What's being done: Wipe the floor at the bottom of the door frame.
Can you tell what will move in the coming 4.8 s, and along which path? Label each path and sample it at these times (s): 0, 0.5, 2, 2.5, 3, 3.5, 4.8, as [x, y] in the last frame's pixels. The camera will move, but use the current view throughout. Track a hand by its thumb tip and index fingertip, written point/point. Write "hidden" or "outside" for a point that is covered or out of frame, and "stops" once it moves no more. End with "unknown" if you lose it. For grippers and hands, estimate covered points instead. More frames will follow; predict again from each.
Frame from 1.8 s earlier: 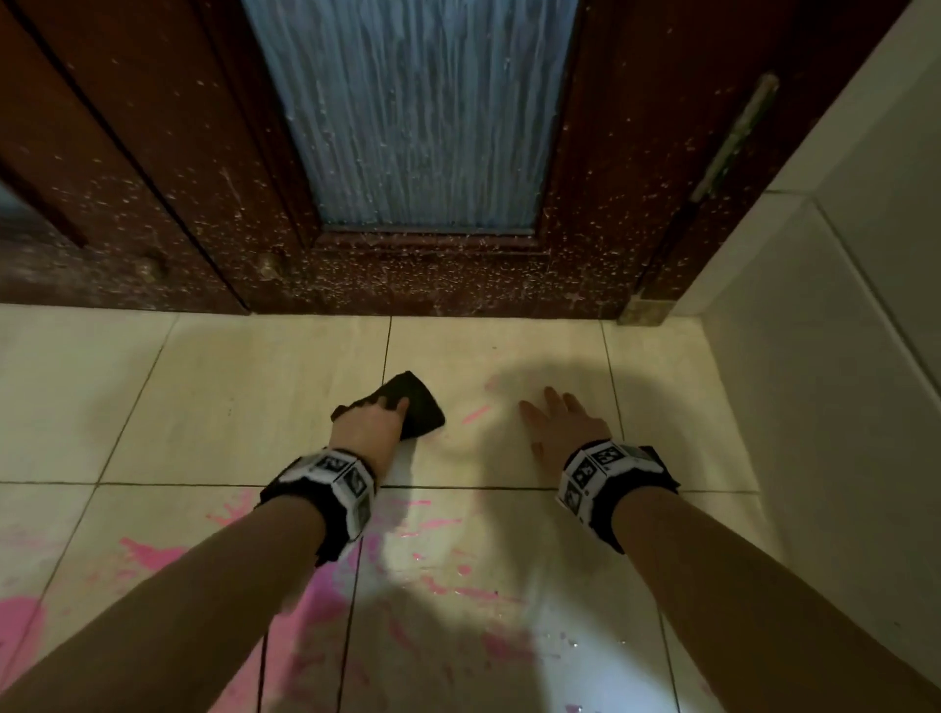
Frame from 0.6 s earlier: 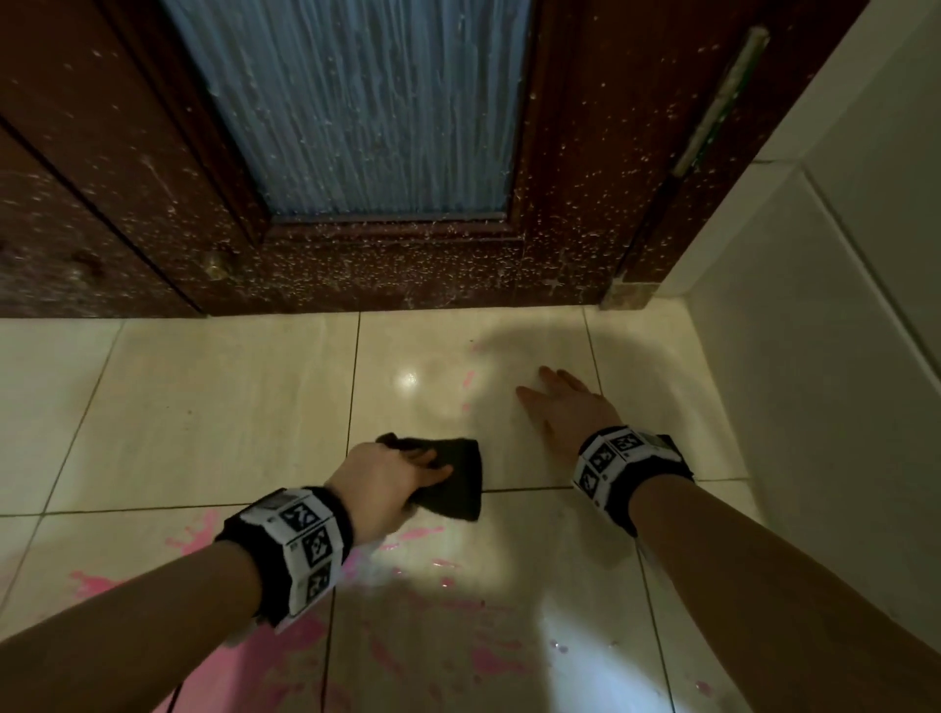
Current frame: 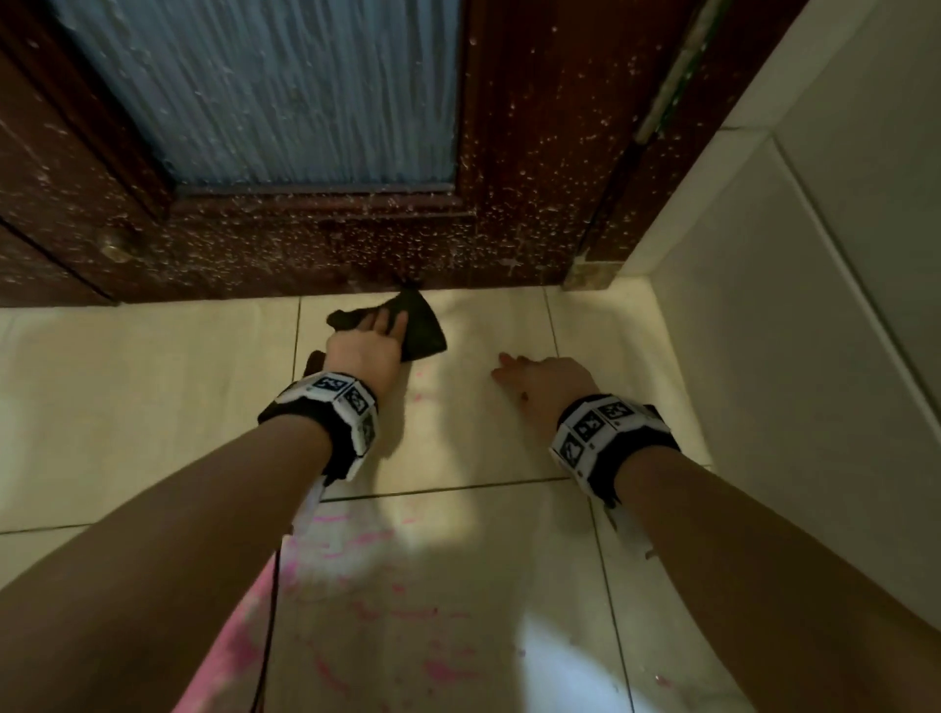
dark cleaning cloth: [398, 323] [437, 468] [475, 316] [523, 444] [478, 452] [637, 308] [632, 342]
left hand: [386, 347]/[407, 306] [423, 489]/[459, 443] [451, 353]/[489, 308] [495, 488]/[540, 439] [393, 461]/[421, 352] stops
right hand: [509, 396]/[492, 354] [524, 397]/[502, 350] [585, 392]/[559, 350] [586, 403]/[564, 368] [479, 473]/[435, 437] [636, 330]/[653, 308] [624, 373]/[631, 339]

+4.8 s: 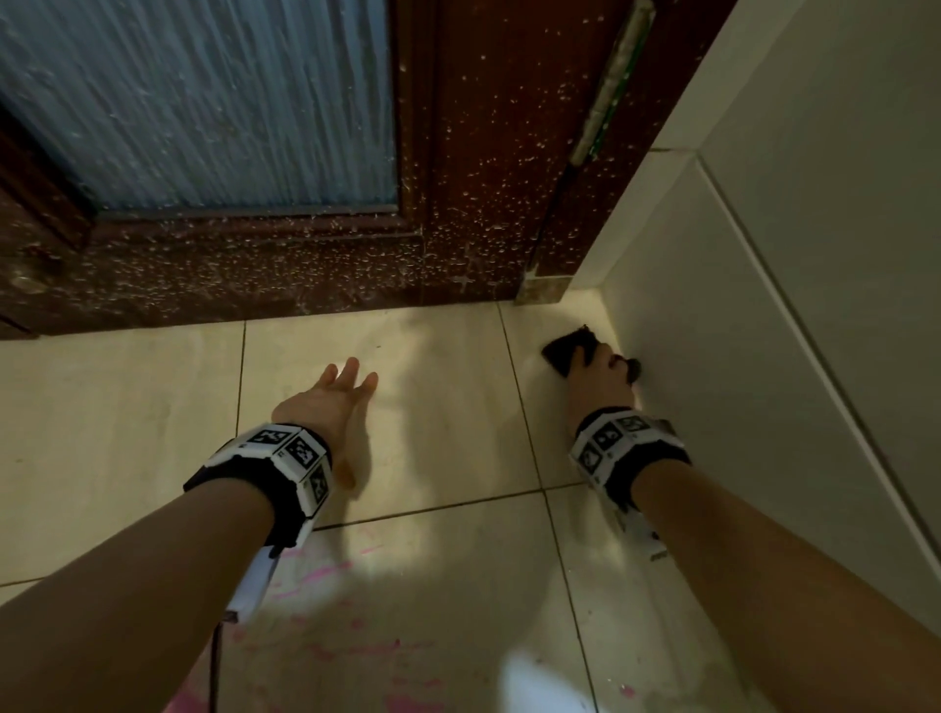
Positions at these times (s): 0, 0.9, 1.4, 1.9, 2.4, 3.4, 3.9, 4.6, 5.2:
dark cleaning cloth: [584, 354] [389, 397] [423, 456] [448, 544] [622, 517] [517, 576] [624, 496] [589, 551] [575, 677]
left hand: [345, 487]/[371, 372] [254, 516]/[271, 386] [306, 466]/[328, 413] [323, 509]/[377, 448] [415, 578]/[459, 490] [338, 677]/[367, 572] [353, 679]/[401, 585] [346, 675]/[402, 582] [349, 683]/[408, 589]
right hand: [577, 385]/[583, 351] [405, 432]/[384, 385] [451, 489]/[413, 435] [447, 573]/[436, 527] [633, 551]/[631, 509] [528, 630]/[514, 569] [643, 522]/[650, 490] [605, 589]/[620, 534] outside/[586, 634]

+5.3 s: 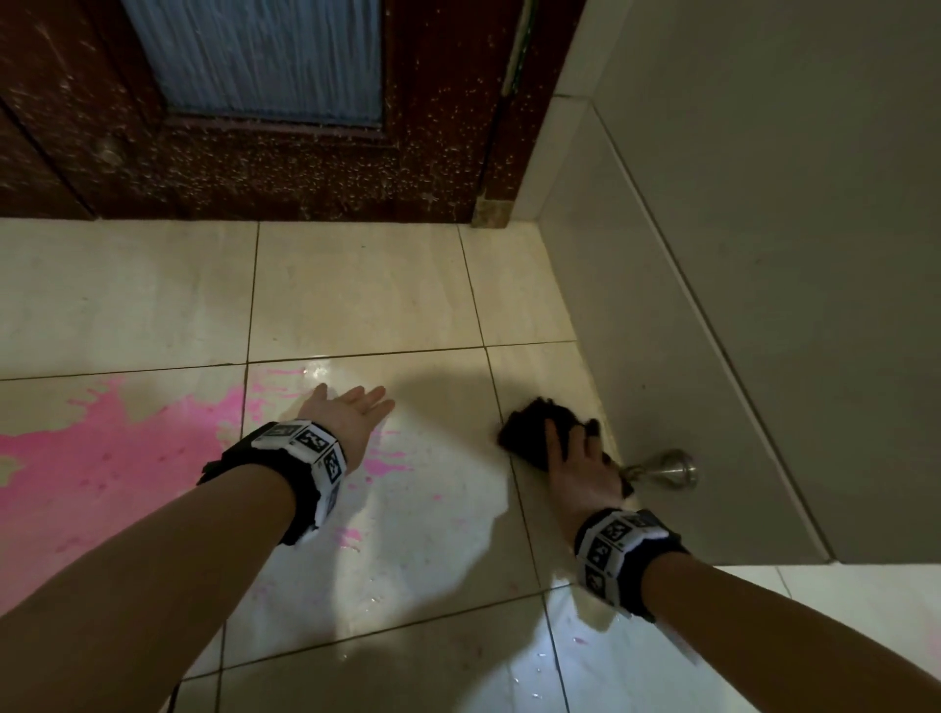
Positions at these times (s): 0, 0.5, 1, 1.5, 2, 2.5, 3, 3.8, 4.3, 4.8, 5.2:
dark cleaning cloth: [547, 434] [504, 481] [566, 465] [514, 475] [496, 495] [434, 450] [428, 402] [364, 534] [419, 366] [362, 400] [393, 353]
left hand: [341, 440]/[390, 395] [337, 446]/[386, 408] [332, 453]/[380, 416] [319, 460]/[370, 422] [317, 461]/[370, 420] [300, 542]/[322, 411] [272, 557]/[312, 423] [270, 556]/[314, 421] [268, 556]/[313, 420] [277, 549]/[279, 423] [278, 551]/[279, 420]
right hand: [561, 474]/[554, 421] [530, 533]/[508, 467] [578, 508]/[572, 454] [537, 516]/[526, 458] [502, 556]/[492, 491] [441, 488]/[430, 448] [447, 429]/[438, 387] [378, 535]/[372, 510] [431, 408]/[422, 364] [388, 420]/[374, 386] [407, 406]/[389, 348]

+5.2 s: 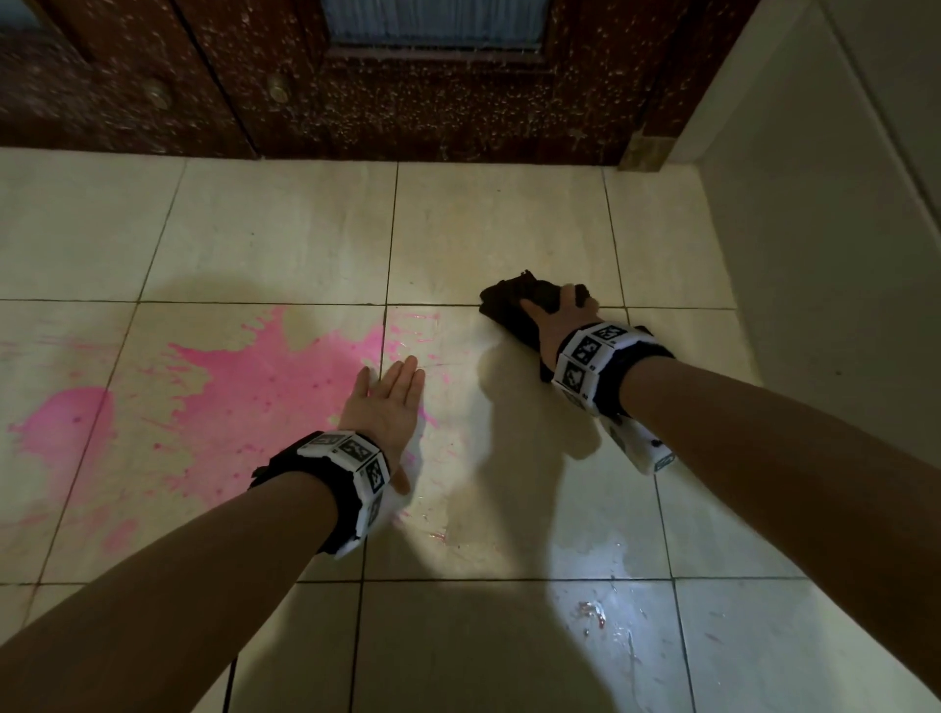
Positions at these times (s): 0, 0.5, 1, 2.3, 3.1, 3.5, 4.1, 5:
dark cleaning cloth: [526, 307] [449, 425] [444, 458] [442, 287] [526, 304] [447, 406] [599, 401] [452, 335]
left hand: [410, 486]/[414, 364] [410, 488]/[415, 365] [404, 487]/[394, 363] [375, 498]/[338, 376] [376, 499]/[338, 384] [374, 497]/[347, 384] [356, 540]/[344, 404] [324, 524]/[309, 394]
right hand: [537, 364]/[522, 301] [475, 450]/[450, 412] [470, 493]/[444, 458] [462, 336]/[453, 281] [548, 351]/[530, 298] [451, 448]/[445, 426] [590, 464]/[603, 390] [475, 388]/[461, 317]

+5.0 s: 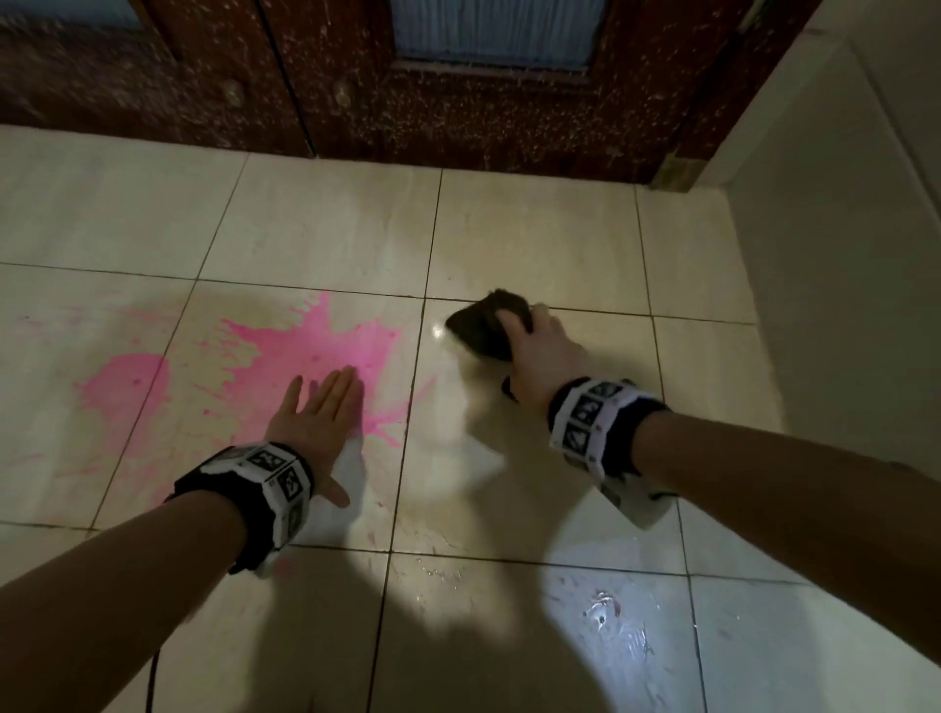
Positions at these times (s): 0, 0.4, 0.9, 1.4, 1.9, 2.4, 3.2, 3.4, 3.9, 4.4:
dark cleaning cloth: [490, 326] [546, 284] [383, 449] [382, 425] [364, 391] [436, 365] [431, 328] [439, 330] [414, 364] [326, 231]
left hand: [356, 496]/[350, 374] [354, 498]/[329, 378] [346, 486]/[325, 376] [294, 498]/[266, 372] [277, 417]/[294, 312] [320, 387]/[348, 282] [375, 315]/[436, 288] [421, 340]/[476, 330] [403, 375]/[449, 365] [319, 230]/[331, 185]
right hand: [509, 377]/[499, 311] [536, 319]/[540, 286] [409, 486]/[373, 452] [394, 468]/[377, 432] [392, 407]/[367, 328] [463, 399]/[466, 348] [509, 332]/[506, 294] [522, 347]/[516, 308] [503, 341]/[494, 316] [450, 340]/[436, 304]

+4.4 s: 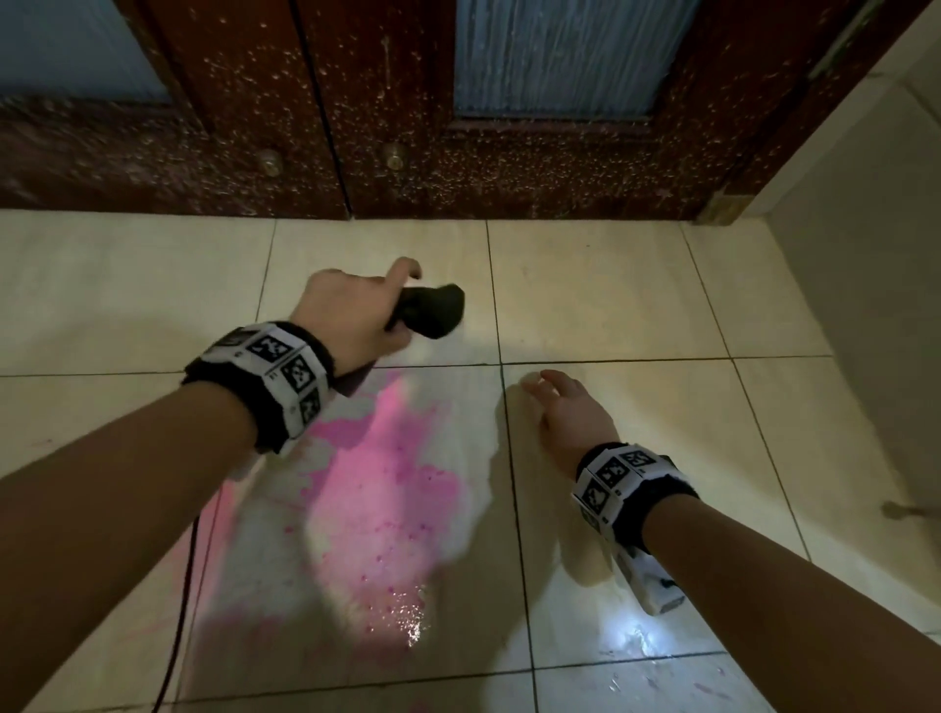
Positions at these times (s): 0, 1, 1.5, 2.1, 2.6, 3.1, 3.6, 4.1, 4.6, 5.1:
dark cleaning cloth: [416, 315] [309, 507] [364, 357] [370, 521] [471, 342] [459, 472] [398, 478] [393, 479] [435, 474] [493, 502]
left hand: [411, 315]/[416, 264] [279, 504]/[321, 487] [353, 377]/[376, 329] [363, 490]/[401, 491] [457, 350]/[482, 315] [450, 501]/[501, 462] [266, 465]/[297, 407] [250, 461]/[300, 410] [250, 459]/[301, 409] [215, 486]/[277, 433]
right hand: [547, 412]/[520, 372] [494, 417]/[474, 375] [509, 426]/[486, 383] [509, 424]/[489, 376] [556, 426]/[538, 378] [546, 425]/[519, 386] [413, 492]/[396, 438] [415, 491]/[397, 438] [428, 494]/[435, 451] [509, 556]/[502, 469]

